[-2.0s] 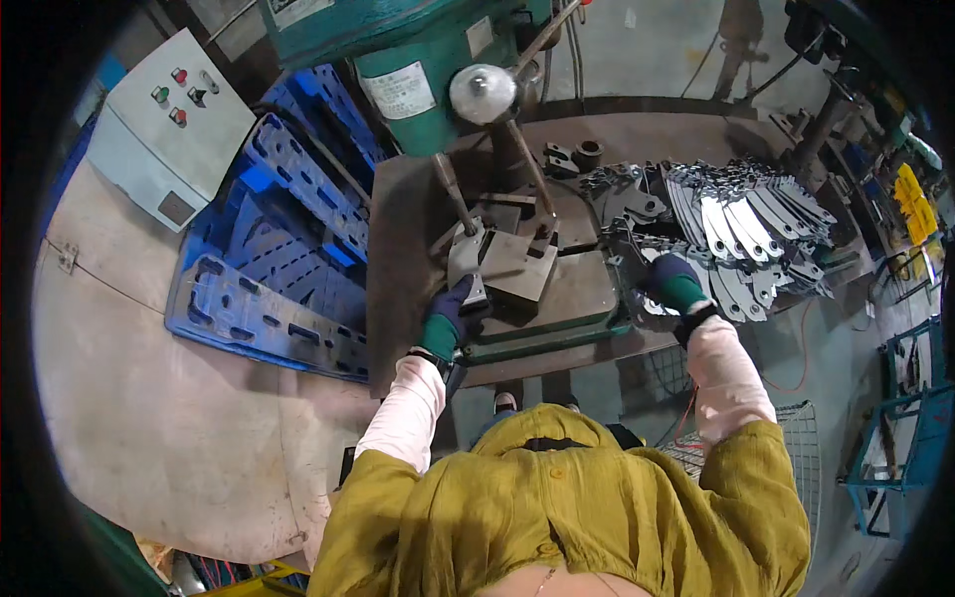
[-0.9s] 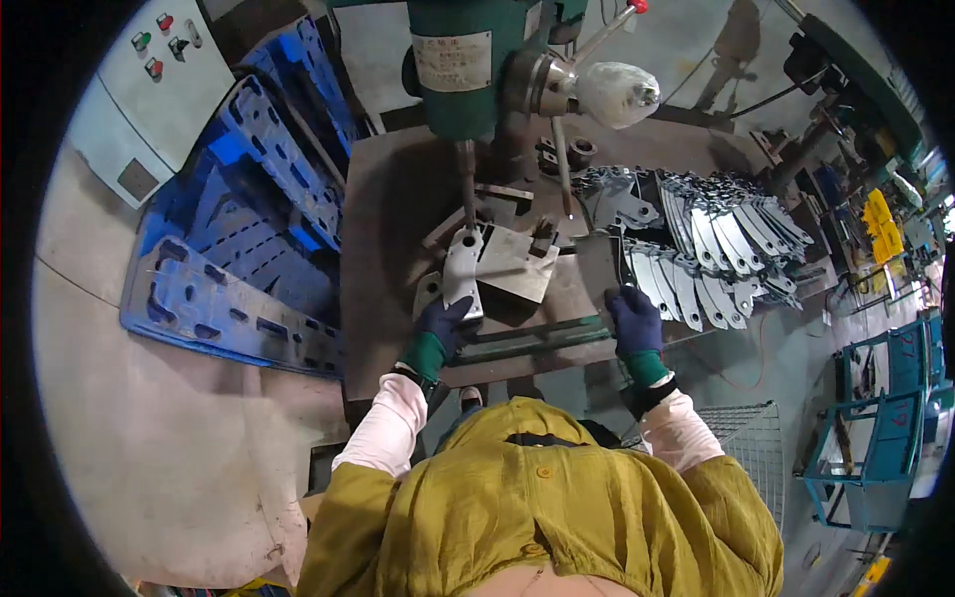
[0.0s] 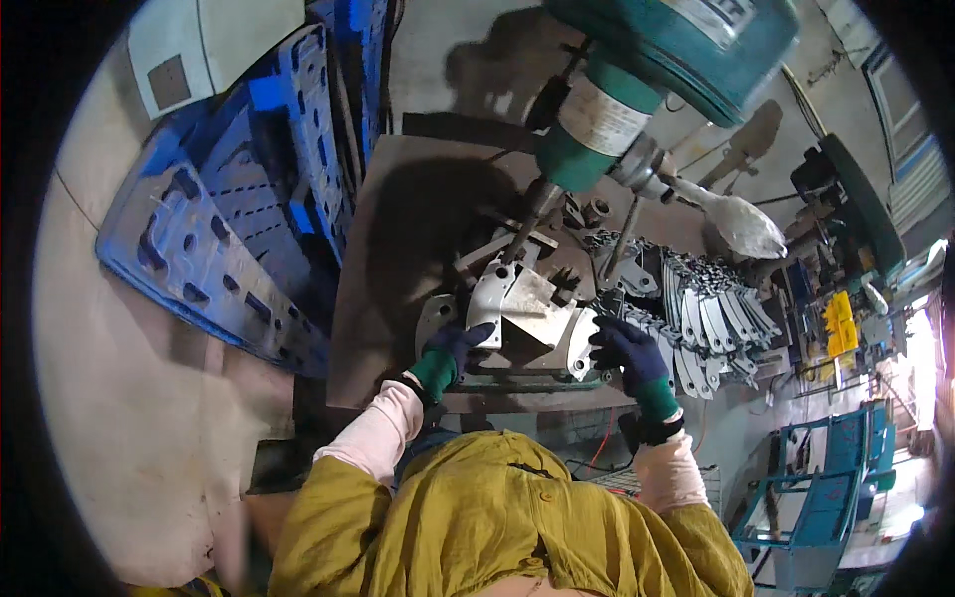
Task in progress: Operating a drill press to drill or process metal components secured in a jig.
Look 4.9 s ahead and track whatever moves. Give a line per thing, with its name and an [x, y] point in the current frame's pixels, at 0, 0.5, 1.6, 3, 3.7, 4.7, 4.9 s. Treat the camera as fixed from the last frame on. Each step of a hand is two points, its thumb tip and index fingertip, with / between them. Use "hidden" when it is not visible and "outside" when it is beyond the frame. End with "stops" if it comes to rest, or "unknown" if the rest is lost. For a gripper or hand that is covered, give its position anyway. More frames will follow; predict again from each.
left hand: [488, 325]/[486, 326] [460, 295]/[463, 280] [576, 91]/[590, 79] [468, 323]/[480, 331] [479, 317]/[485, 321] [483, 310]/[484, 318] [489, 311]/[490, 319]
right hand: [611, 331]/[600, 321] [555, 379]/[543, 373] [487, 367]/[476, 352] [497, 360]/[491, 336] [720, 243]/[650, 245] [745, 166]/[683, 176] [730, 179]/[681, 184]

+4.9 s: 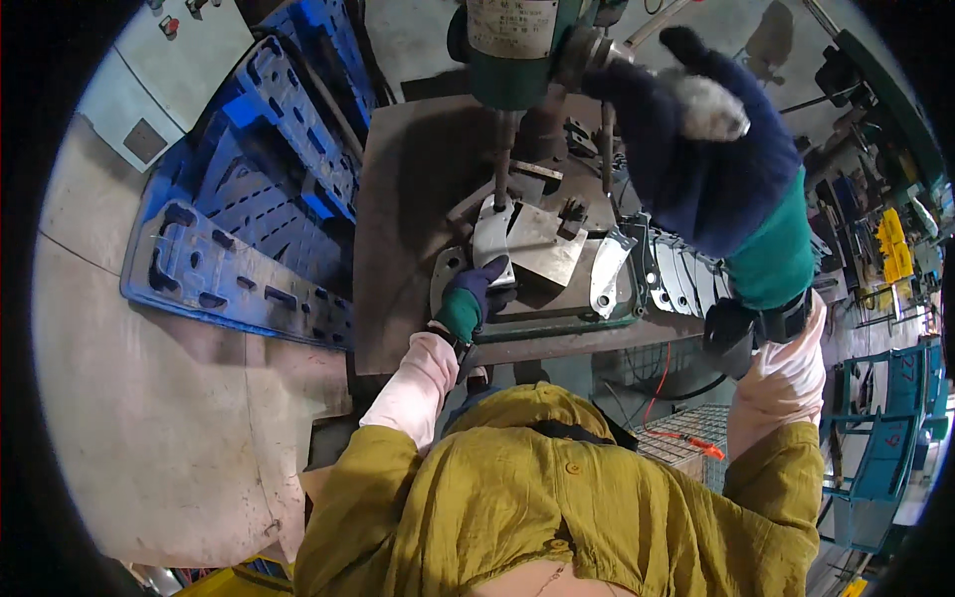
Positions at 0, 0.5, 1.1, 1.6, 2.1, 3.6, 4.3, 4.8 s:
drill press feed handle with plastic-wrapped grip: [701, 104] [604, 220] [595, 170] [598, 159] [602, 156] [594, 151] [694, 82] [697, 84]
curved metal plate with holes: [491, 239] [490, 240] [482, 241] [484, 239] [488, 239] [482, 237] [485, 241] [392, 308]
left hand: [500, 258]/[505, 266] [497, 260]/[500, 264] [485, 279]/[483, 277] [484, 277]/[490, 270] [486, 265]/[493, 264] [484, 260]/[482, 262] [484, 256]/[480, 258] [384, 328]/[377, 330]
right hand: [681, 44]/[607, 62] [578, 215]/[562, 188] [565, 175]/[564, 167] [572, 155]/[581, 147] [582, 146]/[588, 140] [570, 158]/[579, 149] [673, 24]/[577, 42] [662, 257]/[639, 267]

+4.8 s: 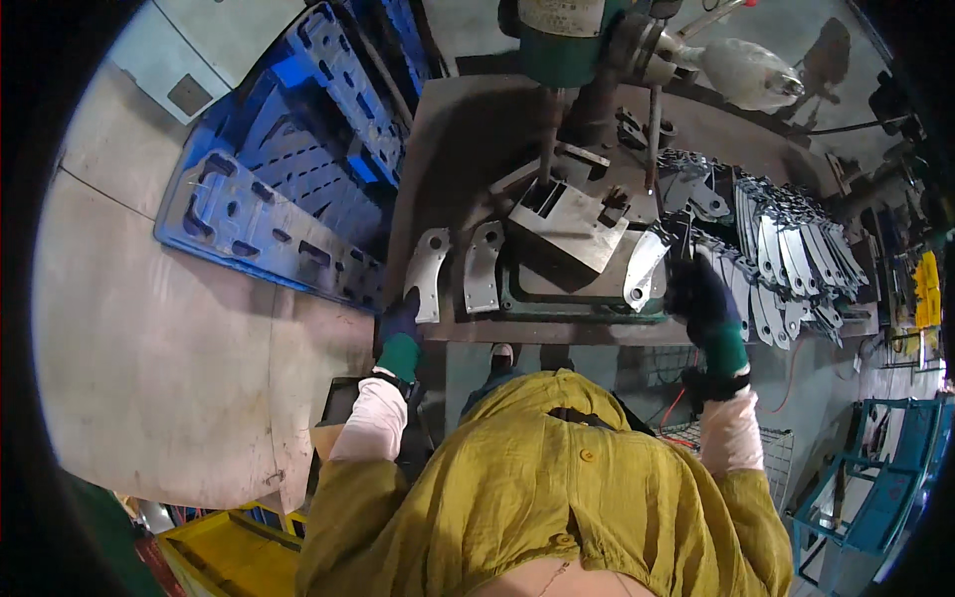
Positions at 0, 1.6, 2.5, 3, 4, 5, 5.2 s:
drill press feed handle with plastic-wrapped grip: [743, 72] [743, 72] [761, 101] [650, 207] [648, 153] [666, 126] [703, 93]
curved metal plate with holes: [425, 275] [450, 270] stops
curved metal plate with holes: [643, 269] [606, 310] [536, 218] [527, 217] [526, 214] stops
left hand: [415, 293]/[409, 295] [569, 333]/[564, 309] [546, 234]/[540, 250] [534, 237]/[534, 237] [528, 249]/[514, 256] [529, 247]/[521, 249] [530, 237]/[524, 241]
right hand: [700, 257]/[676, 264] [655, 262]/[633, 255] [752, 47]/[673, 44] [628, 218]/[604, 167] [621, 143]/[627, 137] [642, 115]/[651, 99] [665, 80]/[676, 58]

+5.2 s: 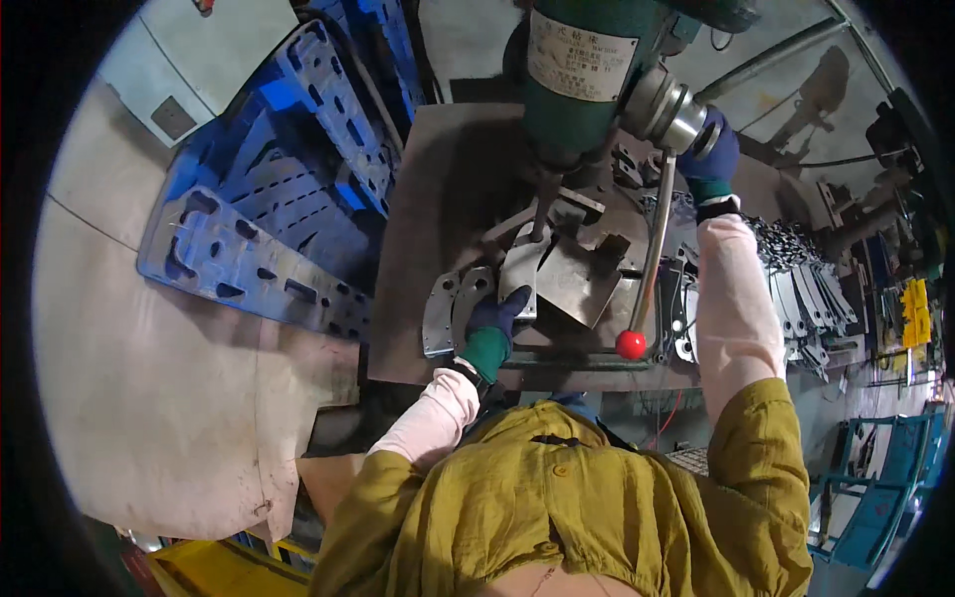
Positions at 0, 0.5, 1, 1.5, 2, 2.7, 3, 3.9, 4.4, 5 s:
drill press feed handle with plastic-wrapped grip: [707, 137] [644, 195] [743, 144] [742, 110] [638, 79] [638, 79] [638, 79] [638, 79] [731, 118] [764, 129]
curved metal plate with holes: [521, 269] [522, 269] [523, 292] [426, 316] [439, 312] stops
curved metal plate with holes: hidden hidden hidden hidden hidden [669, 301] [700, 294] [523, 282] [522, 267] [522, 265]
left hand: [523, 285]/[516, 286] [520, 285]/[507, 284] [511, 293]/[499, 285] [420, 331]/[407, 320] [432, 325]/[411, 308] [400, 329]/[382, 311] [486, 325]/[496, 314] [518, 315]/[522, 306] [517, 290]/[523, 295] [520, 280]/[524, 285]
right hand: [672, 127]/[686, 103] [621, 202]/[623, 185] [733, 123]/[661, 114] [783, 133]/[691, 102] [720, 304]/[730, 291] [672, 300]/[674, 302] [705, 315]/[713, 308] [705, 279]/[665, 232] [792, 124]/[676, 120] [789, 121]/[707, 110]

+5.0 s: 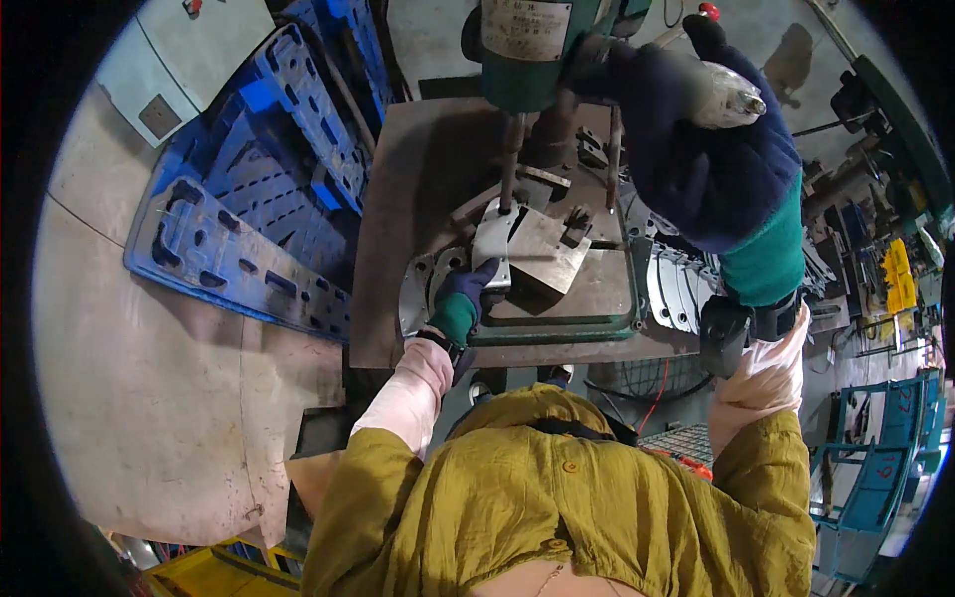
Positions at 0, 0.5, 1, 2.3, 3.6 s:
drill press feed handle with plastic-wrapped grip: [716, 94] [606, 238] [611, 179] [664, 121] [677, 144]
curved metal plate with holes: [492, 243] [491, 243] [494, 242] [489, 244] [408, 296]
left hand: [492, 257]/[497, 263] [494, 258]/[495, 268] [489, 263]/[485, 274] [491, 265]/[491, 276] [405, 313]/[391, 317]
right hand: [710, 52]/[628, 49] [583, 202]/[556, 189] [582, 179]/[584, 169] [623, 107]/[642, 92] [678, 73]/[572, 80]

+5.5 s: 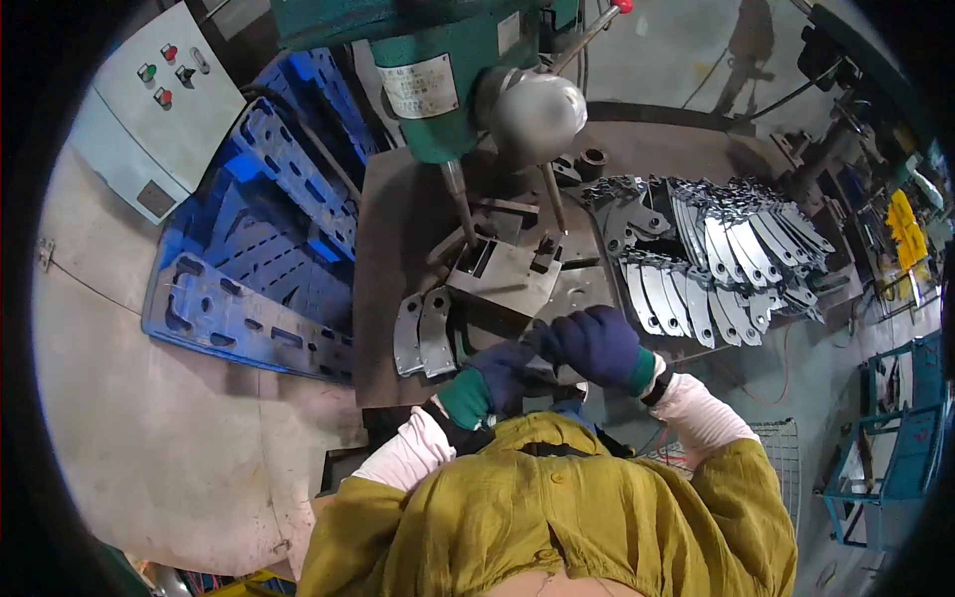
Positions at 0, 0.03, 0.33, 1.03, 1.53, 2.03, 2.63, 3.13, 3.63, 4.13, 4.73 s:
drill press feed handle with plastic-wrapped grip: [540, 112] [540, 112] [540, 112] [572, 103] [541, 255] [562, 199] [568, 187] [567, 180] [603, 108] [564, 191] [571, 100]
curved metal plate with holes: [537, 346] [529, 341] [480, 300] [475, 277] [470, 280] [478, 277] [476, 277] [475, 280] [471, 284] [473, 275] [469, 290]
left hand: [544, 391]/[553, 340] [537, 396]/[547, 339] [476, 321]/[479, 318] [475, 293]/[477, 294] [471, 294]/[478, 302] [476, 296]/[471, 304] [480, 297]/[473, 302] [476, 300]/[480, 307] [474, 302]/[473, 311] [472, 295]/[468, 301] [462, 304]/[459, 301]
right hand: [566, 338]/[552, 323] [559, 337]/[544, 321] [589, 213]/[545, 219] [570, 46]/[482, 94] [517, 233]/[502, 220] [540, 205]/[540, 192] [548, 187]/[554, 169] [551, 180]/[556, 166] [578, 110]/[578, 89] [537, 198]/[538, 190] [547, 55]/[470, 74]

